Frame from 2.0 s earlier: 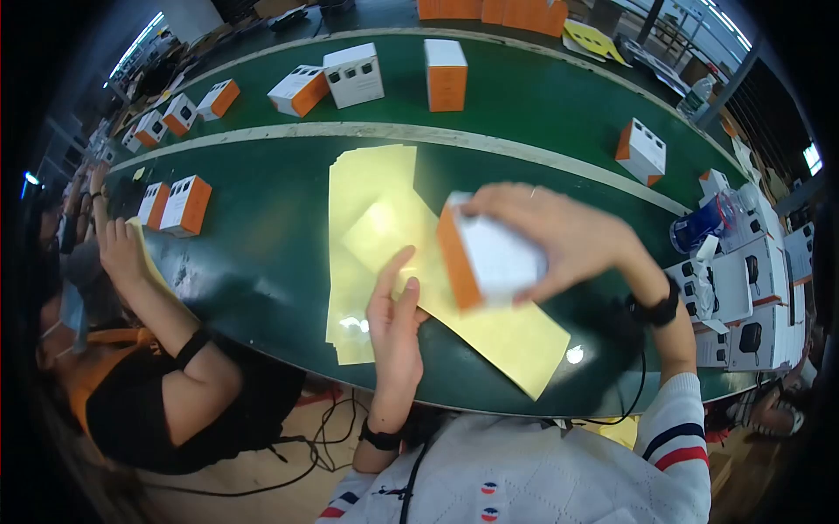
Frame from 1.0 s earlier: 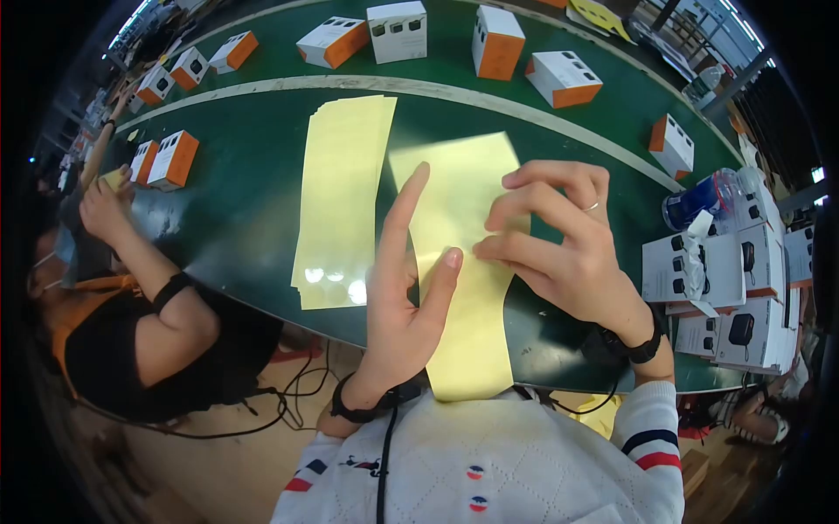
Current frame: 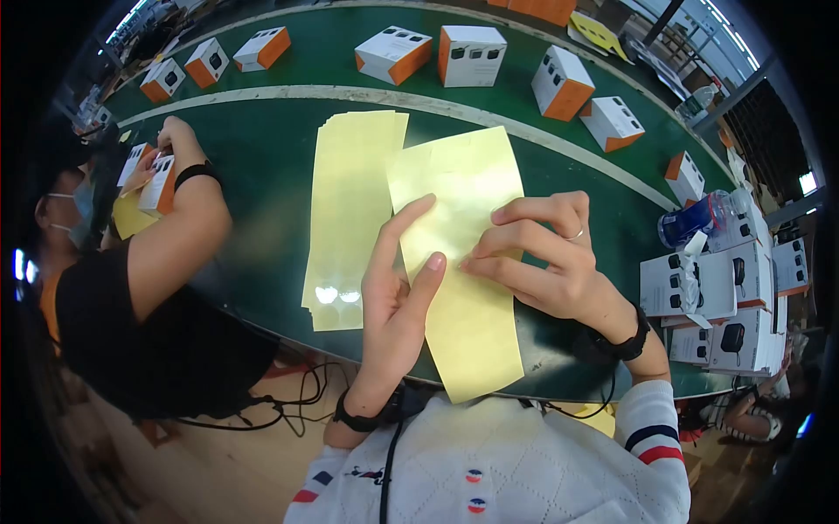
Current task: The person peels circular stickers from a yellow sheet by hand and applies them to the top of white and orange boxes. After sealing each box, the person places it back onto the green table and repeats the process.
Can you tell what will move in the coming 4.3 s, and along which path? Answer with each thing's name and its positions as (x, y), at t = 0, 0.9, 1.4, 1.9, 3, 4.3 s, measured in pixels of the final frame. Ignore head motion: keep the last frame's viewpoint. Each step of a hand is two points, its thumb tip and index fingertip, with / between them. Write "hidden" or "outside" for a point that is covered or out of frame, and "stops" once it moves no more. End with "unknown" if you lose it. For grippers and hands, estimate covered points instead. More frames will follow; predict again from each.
yellow sticker sheet: (464, 259) (456, 253) (526, 237) (470, 230) (377, 266) (490, 279)
white and orange box: (562, 83) (597, 112) (550, 324) (525, 318) (460, 76) (652, 156)
left hand: (441, 254)/(427, 204) (433, 238)/(448, 224) (537, 347)/(513, 241) (513, 347)/(493, 280) (357, 254)/(300, 219) (446, 266)/(469, 246)
right hand: (491, 271)/(483, 264) (602, 99)/(608, 59) (577, 317)/(587, 252) (585, 349)/(589, 329) (464, 85)/(468, 62) (544, 284)/(550, 277)

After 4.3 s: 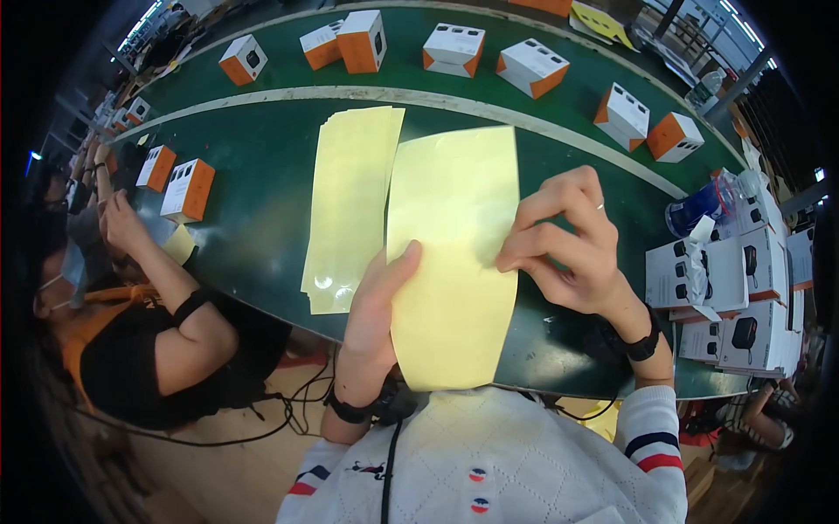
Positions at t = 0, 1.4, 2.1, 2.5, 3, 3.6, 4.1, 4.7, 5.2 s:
yellow sticker sheet: (452, 255) (371, 278) (481, 263) (452, 239) (403, 208) (389, 261) (455, 246) (481, 272) (476, 244)
white and orange box: (361, 39) (380, 196) (529, 374) (490, 341) (418, 285) (535, 88) (604, 102) stops
left hand: (409, 244)/(440, 226) (346, 247)/(330, 197) (495, 364)/(469, 303) (474, 355)/(449, 292) (427, 297)/(397, 239) (349, 248)/(318, 213) (408, 242)/(433, 226) (456, 281)/(475, 305) (429, 266)/(445, 300)
right hand: (506, 260)/(508, 250) (442, 184)/(396, 53) (581, 372)/(585, 347) (529, 306)/(531, 290) (454, 317)/(415, 235) (529, 97)/(530, 67) (481, 221)/(497, 145) (489, 293)/(475, 277) (474, 283)/(467, 278)

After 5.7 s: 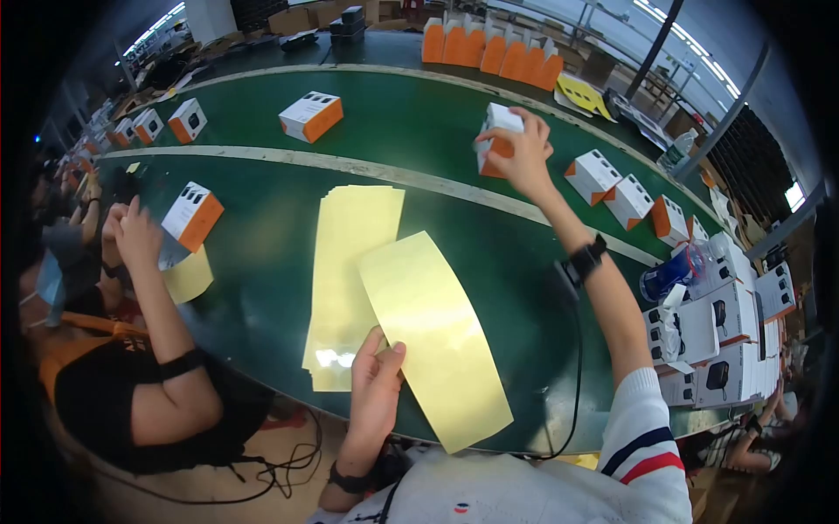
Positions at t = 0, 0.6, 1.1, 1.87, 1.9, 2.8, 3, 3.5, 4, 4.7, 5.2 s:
yellow sticker sheet: (437, 338) (423, 342) (484, 287) (490, 295) (485, 295) (495, 325) (491, 326) (464, 306) (453, 302) (453, 302) (426, 287)
white and orange box: (498, 139) (491, 252) (508, 380) (504, 412) (501, 412) (497, 399) (499, 399) (484, 394) (474, 400) (477, 387) (453, 367)
clear round sticker: hidden hidden hidden hidden hidden (475, 317) (474, 314) (509, 334) (488, 367) hidden hidden
left hand: (399, 344)/(403, 320) (401, 345)/(398, 313) (494, 389)/(464, 336) (501, 405)/(488, 342) (499, 406)/(484, 339) (495, 411)/(463, 318) (495, 412)/(461, 317) (477, 398)/(465, 352) (472, 401)/(455, 358) (472, 392)/(454, 351) (412, 343)/(403, 305)
right hand: (488, 159)/(483, 144) (518, 237)/(501, 199) (560, 401)/(560, 389) (522, 401)/(510, 380) (516, 397)/(504, 379) (487, 311)/(480, 311) (481, 307)/(477, 305) (503, 316)/(501, 310) (500, 358)/(504, 350) (496, 343)/(484, 318) (487, 400)/(432, 324)

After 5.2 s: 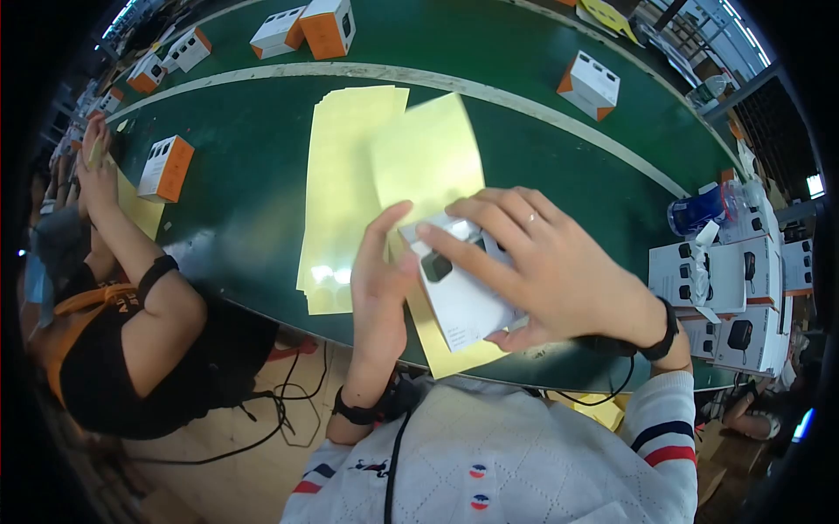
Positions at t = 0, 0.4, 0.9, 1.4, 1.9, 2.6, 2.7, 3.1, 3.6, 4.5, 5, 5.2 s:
yellow sticker sheet: (430, 183) (393, 253) (435, 253) (496, 229) (459, 223) (399, 212) (397, 210) (372, 191) (386, 218) (434, 190) (450, 212) (459, 215)
white and orange box: (461, 282) (480, 88) (506, 68) stops
left hand: (412, 252)/(403, 207) (350, 256)/(288, 213) (398, 257)/(351, 196) (444, 242)/(424, 186) (404, 231)/(386, 180) (353, 224)/(349, 185) (351, 223)/(349, 184) (320, 219)/(332, 191) (319, 220)/(331, 211) (482, 249)/(469, 224) (512, 248)/(505, 239) (509, 255)/(500, 244)
right hand: (502, 325)/(435, 225) (489, 96)/(485, 50) (441, 249)/(438, 228) (522, 260)/(526, 252) (482, 247)/(488, 242) (422, 225)/(417, 215) (419, 219)/(413, 206) (432, 109)/(439, 77) (472, 110)/(471, 97) (534, 251)/(528, 224) (545, 246)/(549, 232) (544, 255)/(550, 239)

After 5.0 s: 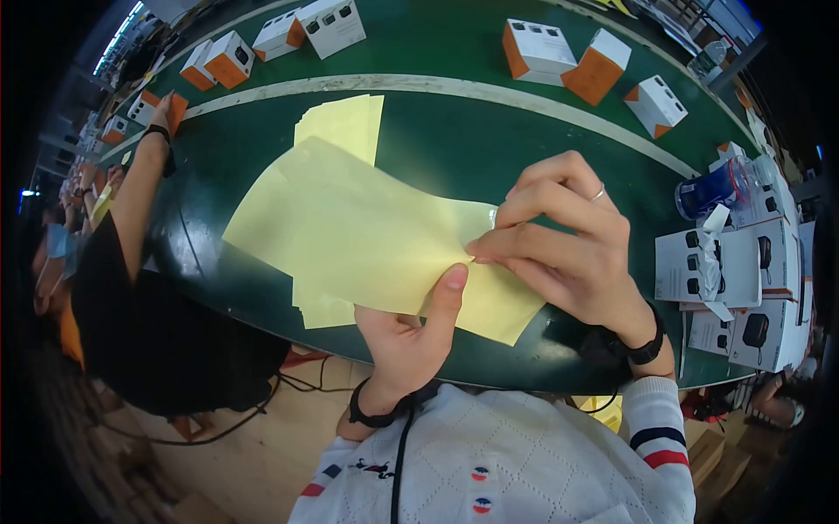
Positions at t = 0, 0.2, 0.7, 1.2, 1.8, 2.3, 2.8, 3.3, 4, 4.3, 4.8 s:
yellow sticker sheet: (387, 236) (397, 238) (419, 229) (410, 223) (369, 266) (375, 234) (508, 203) (484, 196) (399, 193) (354, 194) (323, 234)
white and orange box: (332, 25) (332, 25) (332, 25) (332, 25) (436, 24) (429, 128) (620, 377) (620, 381) (480, 339) (428, 310) (505, 121)
left hand: (457, 266)/(449, 257) (455, 273)/(446, 262) (418, 247)/(416, 229) (390, 231)/(374, 206) (351, 263)/(357, 242) (420, 257)/(357, 197) (535, 325)/(508, 221) (539, 347)/(456, 235) (477, 348)/(414, 271) (438, 337)/(373, 254) (309, 238)/(273, 202)
right hand: (498, 259)/(496, 246) (496, 270)/(496, 255) (473, 279)/(481, 262) (473, 250)/(473, 240) (461, 42)/(402, 9) (486, 143)/(405, 22) (635, 338)/(660, 250) (607, 332)/(600, 226) (517, 295)/(520, 267) (460, 306)/(432, 215) (522, 163)/(501, 66)

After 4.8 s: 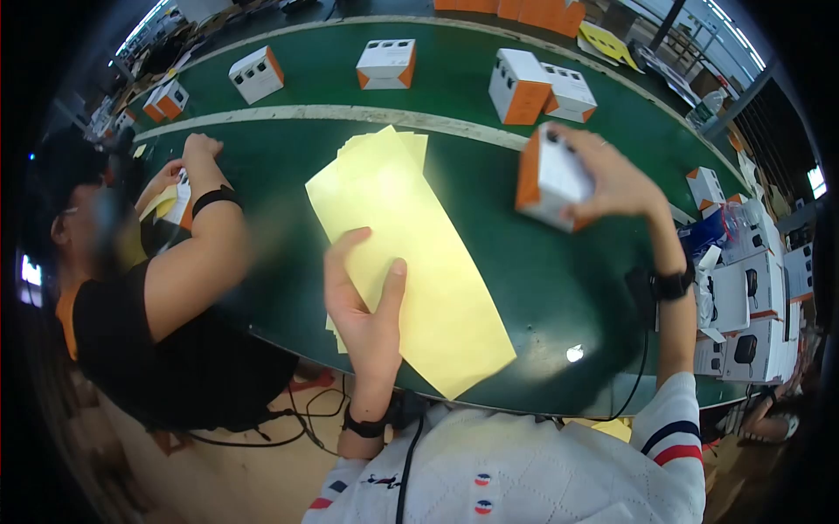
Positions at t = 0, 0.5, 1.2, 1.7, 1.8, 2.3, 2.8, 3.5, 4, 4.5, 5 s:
yellow sticker sheet: (413, 259) (438, 254) (539, 304) (496, 295) (474, 289) (412, 288) (528, 256) (552, 266) (455, 227) (424, 278) (526, 282)
white and orange box: (554, 177) (656, 178) stops
white and orange box: (519, 86) (519, 86) (519, 86) (519, 86) (607, 116) (580, 112) (576, 362) (606, 371) (509, 309) (535, 105) (590, 138)
left hand: (398, 262)/(361, 222) (426, 254)/(420, 227) (531, 282)/(533, 262) (476, 269)/(445, 235) (456, 272)/(415, 236) (390, 276)/(397, 248) (543, 362)/(530, 274) (564, 368)/(559, 321) (478, 293)/(447, 241) (399, 275)/(346, 239) (492, 286)/(511, 304)
right hand: (570, 214)/(557, 129) (527, 248)/(520, 224) (592, 311)/(597, 302) (600, 121)/(603, 104) (594, 97)/(593, 82) (589, 115)/(574, 51) (585, 355)/(583, 269) (613, 327)/(620, 312) (535, 340)/(475, 271) (525, 113)/(524, 76) (563, 258)/(578, 200)

